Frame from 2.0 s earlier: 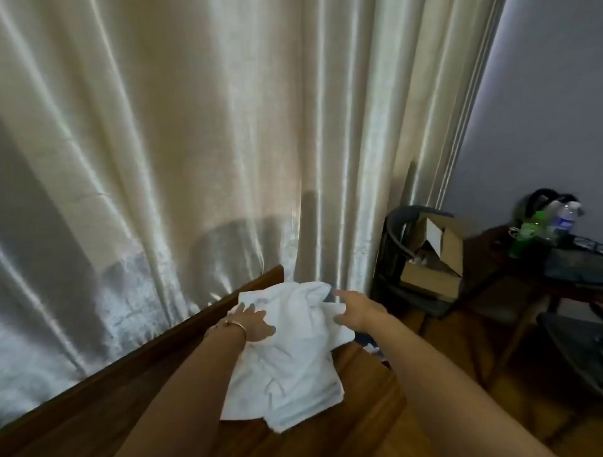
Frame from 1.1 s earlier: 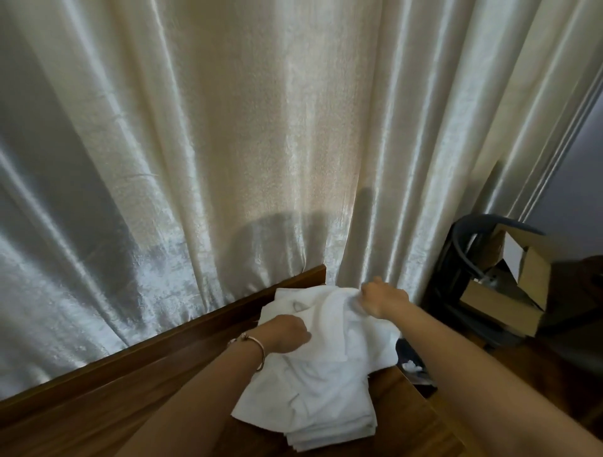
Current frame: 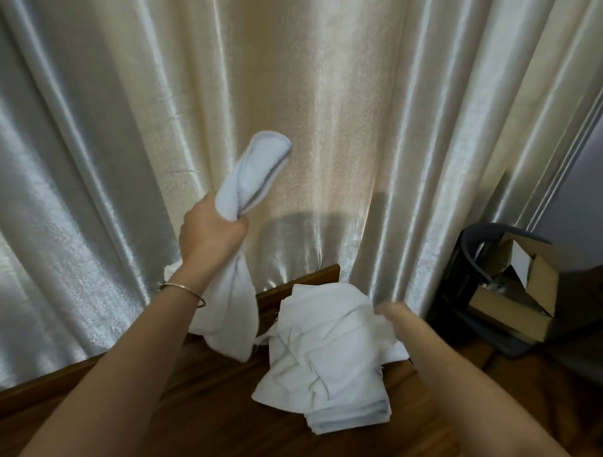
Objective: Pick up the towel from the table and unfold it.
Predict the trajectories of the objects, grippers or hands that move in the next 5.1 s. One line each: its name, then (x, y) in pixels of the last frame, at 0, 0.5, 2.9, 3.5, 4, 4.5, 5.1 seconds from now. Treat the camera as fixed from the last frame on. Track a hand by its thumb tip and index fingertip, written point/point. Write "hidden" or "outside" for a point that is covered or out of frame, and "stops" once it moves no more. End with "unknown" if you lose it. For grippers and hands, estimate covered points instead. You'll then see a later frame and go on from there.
white towel with frayed edge: (283, 388) (283, 388) (323, 320) (242, 230) outside outside outside
white towel: (231, 254) (253, 285) hidden hidden hidden hidden outside
white towel: (334, 344) (346, 335) (229, 298) (135, 330) outside outside outside
left hand: (243, 212)/(231, 202) (263, 253)/(257, 245) (218, 269)/(216, 275) (155, 261)/(162, 259) outside outside outside
right hand: (373, 312)/(388, 316) (378, 321)/(371, 331) (321, 276)/(322, 281) (239, 206)/(227, 180) outside outside outside

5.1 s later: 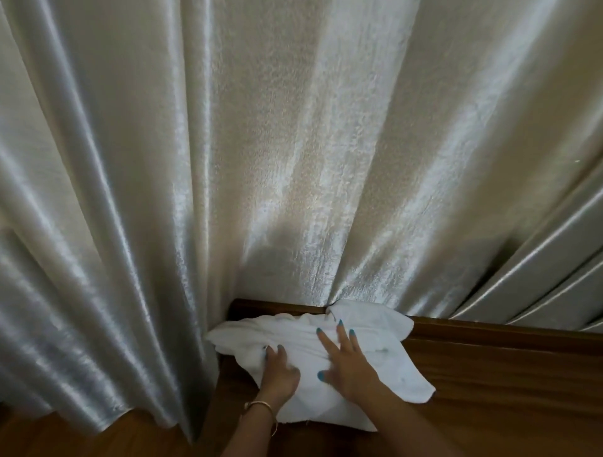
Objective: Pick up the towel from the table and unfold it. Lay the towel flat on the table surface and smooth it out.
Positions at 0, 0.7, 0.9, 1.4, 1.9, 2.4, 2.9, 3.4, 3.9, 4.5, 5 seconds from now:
white towel with frayed edge: (316, 377) (306, 372) (311, 364) (515, 385) outside outside (597, 424) outside (539, 440) (510, 419) (552, 438)
white towel: (381, 386) (330, 364) (320, 359) stops
left hand: (292, 363)/(274, 343) (271, 321)/(251, 340) (272, 279)/(268, 285) (564, 262)/(532, 248) outside outside (467, 291)/(482, 309) outside (596, 273)/(537, 299) (449, 258)/(437, 278) (415, 289)/(397, 311)
right hand: (318, 371)/(318, 325) (331, 391)/(327, 344) (343, 366)/(338, 325) (512, 296)/(516, 201) outside outside outside outside outside/(600, 417) outside outside

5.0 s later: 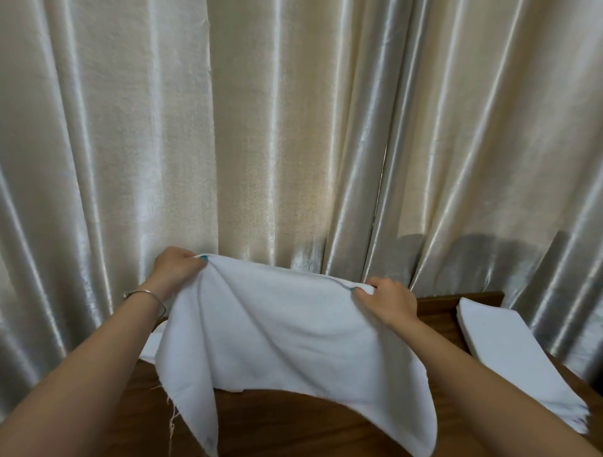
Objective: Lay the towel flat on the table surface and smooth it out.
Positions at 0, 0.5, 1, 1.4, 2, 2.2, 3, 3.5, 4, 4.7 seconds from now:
white towel with frayed edge: (292, 330) (301, 331) (309, 341) (300, 317) (311, 343) (319, 347) (333, 344) (324, 342) (346, 343) (339, 343)
left hand: (208, 259)/(196, 271) (225, 271)/(211, 284) (287, 262)/(284, 269) (294, 251)/(298, 250) (303, 275)/(309, 268) (306, 279)/(313, 275) (315, 292)/(332, 271) (319, 265)/(321, 260) (324, 267)/(332, 259) (331, 262)/(336, 255)
right hand: (357, 287)/(370, 299) (387, 283)/(384, 290) (349, 276)/(341, 262) (328, 274)/(313, 256) (308, 270)/(322, 273) (315, 271)/(312, 270) (329, 271)/(325, 263) (327, 269)/(323, 263) (329, 268)/(328, 263) (331, 254)/(337, 247)

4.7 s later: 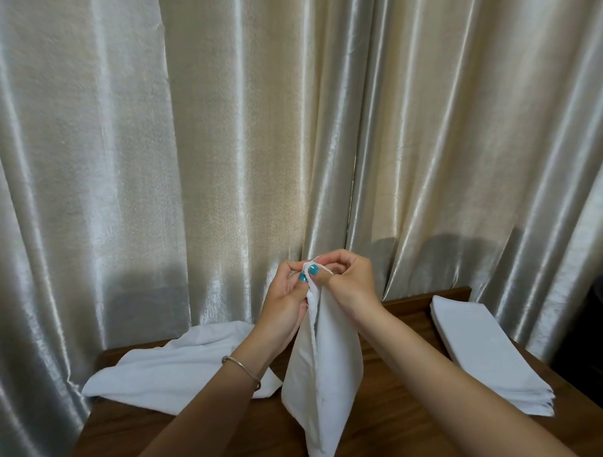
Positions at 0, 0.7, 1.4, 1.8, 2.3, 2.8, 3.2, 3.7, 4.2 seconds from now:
white towel with frayed edge: (323, 363) (327, 363) (311, 356) (285, 346) (265, 324) (339, 339) (379, 339) (370, 375) (352, 385)
left hand: (310, 278)/(314, 270) (298, 268)/(299, 266) (296, 249)/(301, 247) (256, 225)/(263, 221) (193, 219)/(199, 212) (235, 276)/(236, 276) (269, 278)/(276, 277) (288, 332)/(293, 345) (291, 342)/(281, 345)
right hand: (309, 269)/(315, 262) (308, 265)/(315, 264) (293, 258)/(303, 255) (281, 304)/(299, 306) (338, 329)/(355, 331) (410, 280)/(404, 275) (446, 269)/(447, 257) (401, 308)/(406, 308) (375, 324)/(374, 322)

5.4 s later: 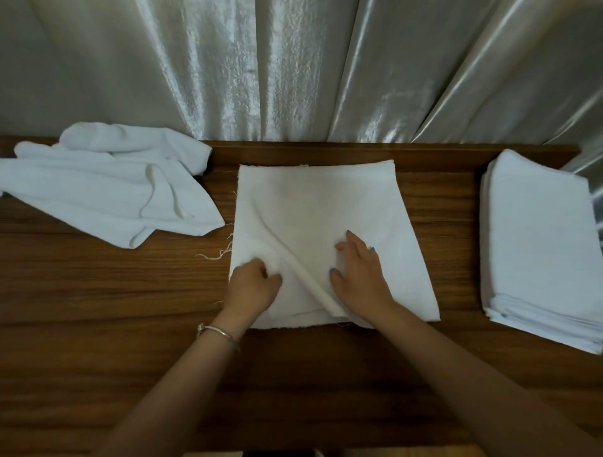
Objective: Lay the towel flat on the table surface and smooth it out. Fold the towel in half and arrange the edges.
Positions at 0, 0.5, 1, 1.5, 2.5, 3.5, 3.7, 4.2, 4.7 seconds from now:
white towel with frayed edge: (322, 243) (321, 244) (325, 247) (318, 267) (321, 260) (322, 264) (322, 263) (320, 280) (324, 253)
left hand: (279, 273)/(267, 283) (233, 291)/(227, 289) (316, 280)/(304, 246) (312, 312)/(294, 278) (257, 330)/(270, 303) (184, 367)/(232, 343) (201, 353)/(227, 333) (184, 395)/(225, 365) (170, 291)/(193, 258)
right hand: (334, 266)/(336, 242) (339, 271)/(346, 248) (362, 282)/(366, 248) (387, 305)/(401, 271) (439, 362)/(401, 319) (445, 346)/(433, 341) (452, 339)/(438, 333) (464, 370)/(433, 351) (500, 270)/(470, 255)

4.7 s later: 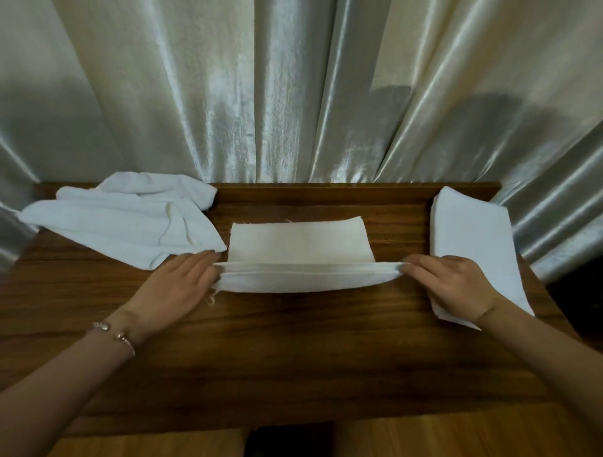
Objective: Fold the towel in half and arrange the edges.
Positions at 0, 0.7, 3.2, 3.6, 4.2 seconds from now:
white towel with frayed edge: (303, 262) (311, 193) (309, 300) (310, 275) (305, 268)
left hand: (190, 295)/(209, 270) (163, 97)/(153, 105) unknown
right hand: (420, 268)/(403, 260) (492, 97)/(477, 85) (432, 328)/(420, 333) (392, 241)/(393, 251) (366, 232)/(368, 227)

